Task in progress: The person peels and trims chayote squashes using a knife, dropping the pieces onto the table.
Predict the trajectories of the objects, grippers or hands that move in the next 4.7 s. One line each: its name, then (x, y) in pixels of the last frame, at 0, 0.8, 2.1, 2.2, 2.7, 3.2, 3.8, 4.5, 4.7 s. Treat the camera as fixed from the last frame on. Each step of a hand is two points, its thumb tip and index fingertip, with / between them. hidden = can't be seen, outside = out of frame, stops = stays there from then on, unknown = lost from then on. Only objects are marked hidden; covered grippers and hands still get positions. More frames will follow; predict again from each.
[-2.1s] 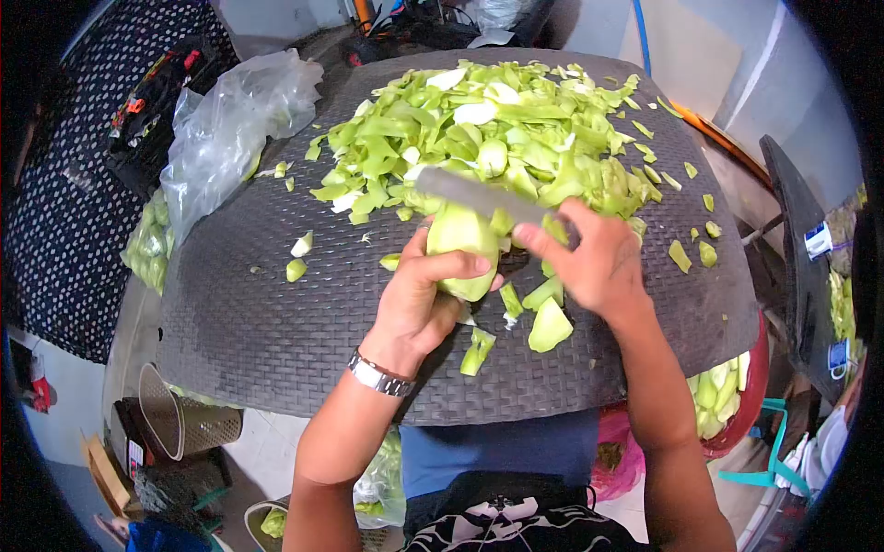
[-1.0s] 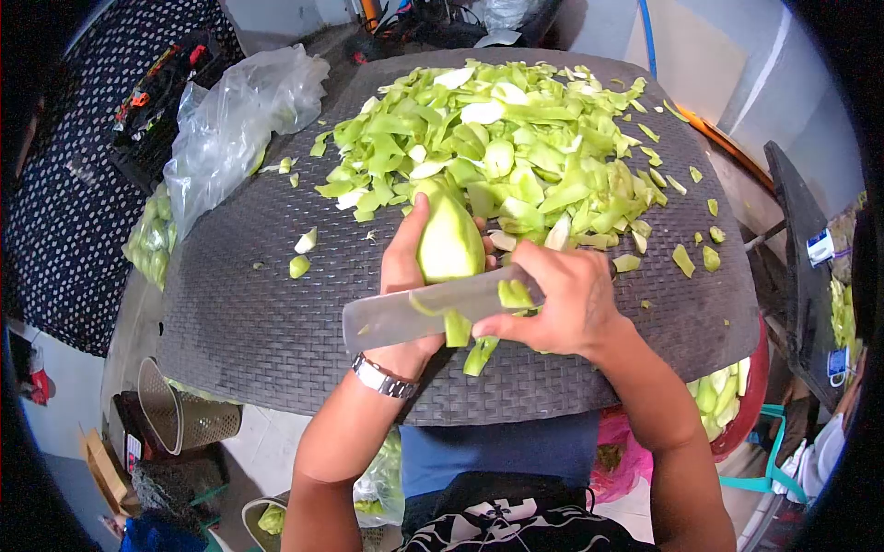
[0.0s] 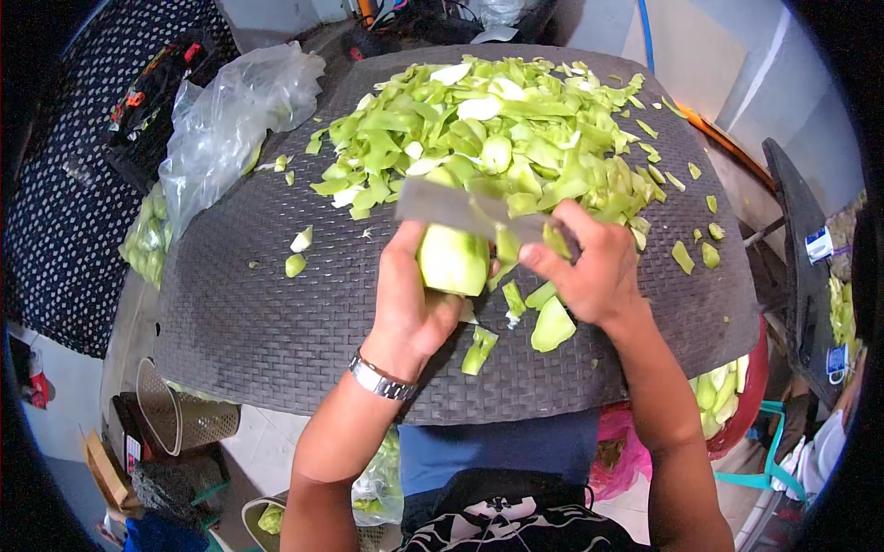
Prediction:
large kitchen knife: (483, 217) (501, 195) (529, 166) (506, 185) (519, 178) (447, 290) (446, 297) (446, 293) (458, 260)
left hand: (417, 202)/(459, 195) (403, 191)/(458, 191) (447, 206)/(490, 207) (443, 203)/(480, 208) (417, 198)/(452, 201) (404, 202)/(454, 209) (413, 203)/(465, 208) (409, 196)/(469, 191) (420, 195)/(474, 196)
right hand: (511, 261)/(556, 239) (524, 235)/(572, 233) (550, 203)/(587, 230) (534, 220)/(576, 241) (558, 203)/(593, 237) (475, 321)/(528, 270) (471, 325)/(529, 269) (475, 317)/(531, 269) (487, 293)/(536, 256)

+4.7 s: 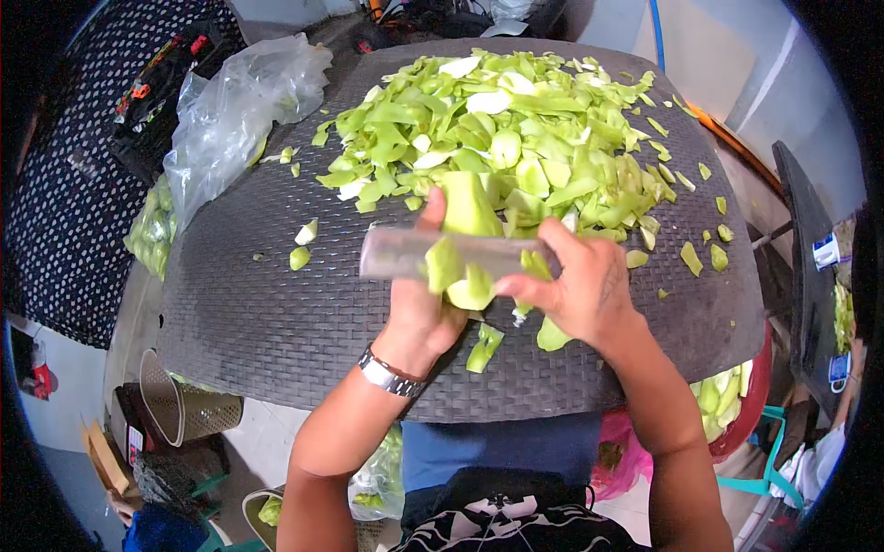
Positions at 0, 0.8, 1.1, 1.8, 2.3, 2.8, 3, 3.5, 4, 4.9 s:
large kitchen knife: (466, 257) (457, 280) (554, 159) (449, 291) (560, 152) (476, 273) (491, 251) (583, 159) (523, 204) (468, 292)
pale green chayote: (470, 239) (468, 231) (482, 247) (466, 238) (463, 235) (480, 241) (486, 249) (489, 250) (496, 248) (481, 232)
left hand: (428, 189)/(483, 191) (418, 195)/(482, 194) (437, 191)/(501, 197) (426, 195)/(483, 194) (425, 190)/(473, 194) (442, 190)/(498, 197) (448, 202)/(501, 216) (456, 191)/(516, 210) (528, 286)/(503, 214) (444, 189)/(512, 191)
right hand: (494, 291)/(545, 254) (485, 311)/(543, 258) (577, 195)/(611, 225) (476, 316)/(536, 267) (585, 190)/(618, 214) (505, 300)/(555, 253) (518, 278)/(566, 240) (609, 186)/(639, 213) (550, 230)/(595, 227) (500, 314)/(553, 259)

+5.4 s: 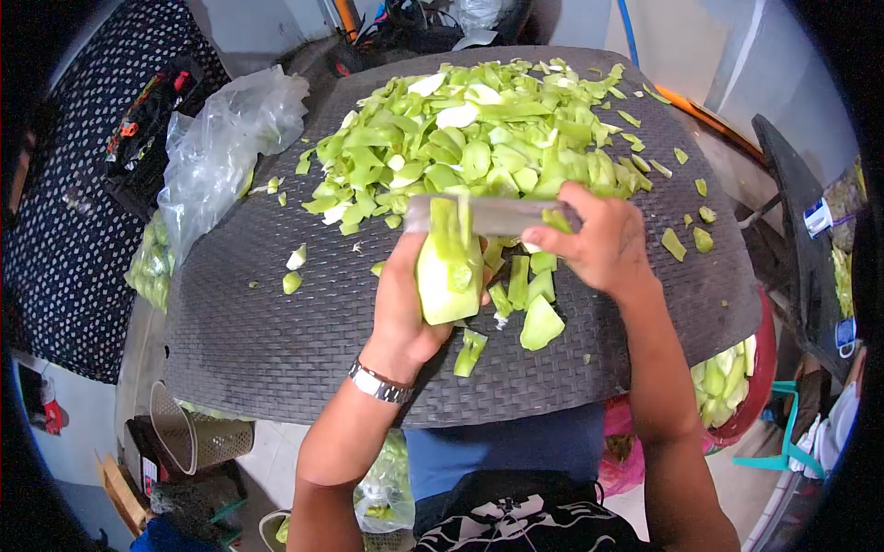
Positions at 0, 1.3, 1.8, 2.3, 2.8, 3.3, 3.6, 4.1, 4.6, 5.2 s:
large kitchen knife: (497, 217) (638, 152) (610, 224) (568, 214) (583, 214) (560, 228) (475, 256) (545, 166) (474, 286) (476, 358)
pale green chayote: (450, 269) (423, 246) (423, 247) (510, 316) (439, 254) (401, 243) (423, 255) (440, 256) (459, 289) (473, 341)
left hand: (413, 215)/(463, 218) (429, 224)/(443, 215) (424, 221)/(443, 216) (524, 369)/(535, 224) (472, 259)/(441, 211) (354, 200)/(402, 199) (382, 201)/(426, 206) (401, 209)/(450, 217) (423, 235)/(471, 243) (413, 284)/(477, 290)
right hand: (525, 234)/(571, 217) (656, 184)/(715, 166) (663, 187)/(692, 187) (611, 265)/(639, 198) (632, 259)/(662, 215) (611, 238)/(617, 263) (493, 347)/(503, 351) (522, 233)/(557, 245) (498, 353)/(479, 356) (500, 457)/(503, 390)

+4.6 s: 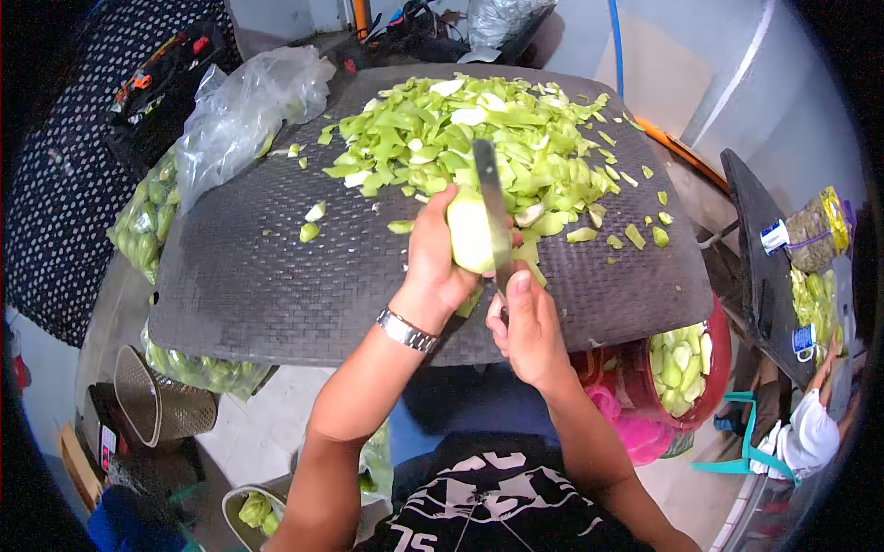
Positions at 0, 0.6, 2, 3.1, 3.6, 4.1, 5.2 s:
large kitchen knife: (495, 221) (500, 262) (493, 305) (489, 316) (495, 328) (491, 327) (488, 284)
pale green chayote: (477, 230) (488, 266) (497, 296) (496, 315) (489, 328) (490, 322) (491, 292)
left hand: (454, 187)/(489, 197) (449, 216)/(495, 225) (463, 234)/(492, 233) (438, 249)/(486, 270) (469, 357)/(504, 300) (467, 343)/(506, 300) (491, 333)/(509, 308)
right hand: (513, 265)/(489, 283) (521, 335)/(510, 305) (523, 368)/(512, 326) (523, 352)/(514, 329) (510, 338)/(529, 327) (542, 356)/(536, 340) (540, 316)/(545, 305)

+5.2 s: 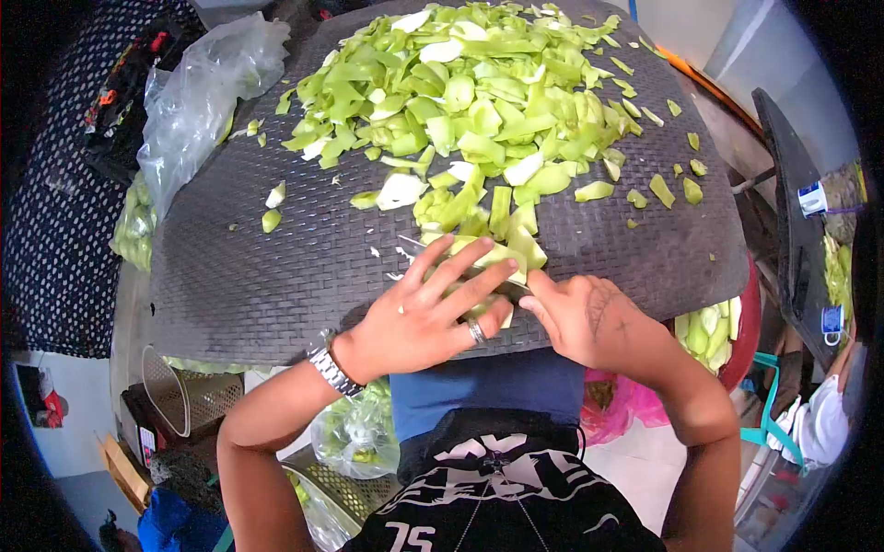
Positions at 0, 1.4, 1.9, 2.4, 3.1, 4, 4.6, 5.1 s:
large kitchen knife: (470, 269) (519, 327) (463, 376) (432, 377) (422, 338) (525, 79) (516, 289) (486, 308)
pale green chayote: (472, 280) (418, 302) (433, 316) (449, 330) (432, 346) (414, 306) (417, 288) (430, 291)
left hand: (475, 329)/(493, 304) (349, 282)/(419, 248) (420, 305)/(438, 274) (404, 312)/(430, 295) (396, 305)/(407, 296) (369, 280)/(412, 255) (363, 259)/(418, 224) (375, 264)/(448, 224)
right hand: (536, 310)/(543, 293) (528, 398)/(524, 378) (466, 424)/(515, 354) (436, 419)/(511, 325) (446, 387)/(486, 346) (533, 96)/(566, 125) (525, 348)/(521, 341) (494, 365)/(510, 362)

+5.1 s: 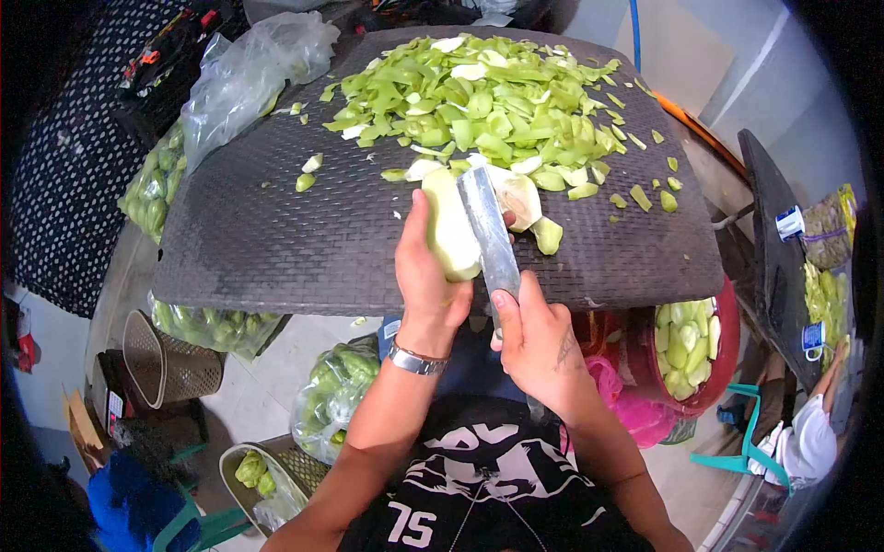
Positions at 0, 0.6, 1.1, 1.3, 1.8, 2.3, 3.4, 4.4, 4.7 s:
large kitchen knife: (493, 248) (489, 274) (507, 290) (503, 288) (475, 305) (484, 305) (491, 311) (480, 286) (472, 283)
pale green chayote: (450, 226) (444, 211) (462, 226) (455, 224) (444, 214) (446, 227) (448, 229) (473, 262) (468, 255)
left hand: (414, 193)/(470, 179) (404, 179)/(458, 175) (443, 184)/(486, 196) (424, 187)/(469, 193) (400, 186)/(447, 167) (393, 185)/(446, 184) (387, 182)/(444, 185) (408, 239)/(472, 217) (407, 222)/(458, 206)
right hand: (496, 298)/(509, 301) (497, 333)/(512, 333) (528, 333)/(541, 331) (521, 335)/(531, 333) (505, 341)/(526, 330) (498, 344)/(531, 346) (511, 348)/(533, 361) (502, 328)/(519, 339) (490, 338)/(512, 342)

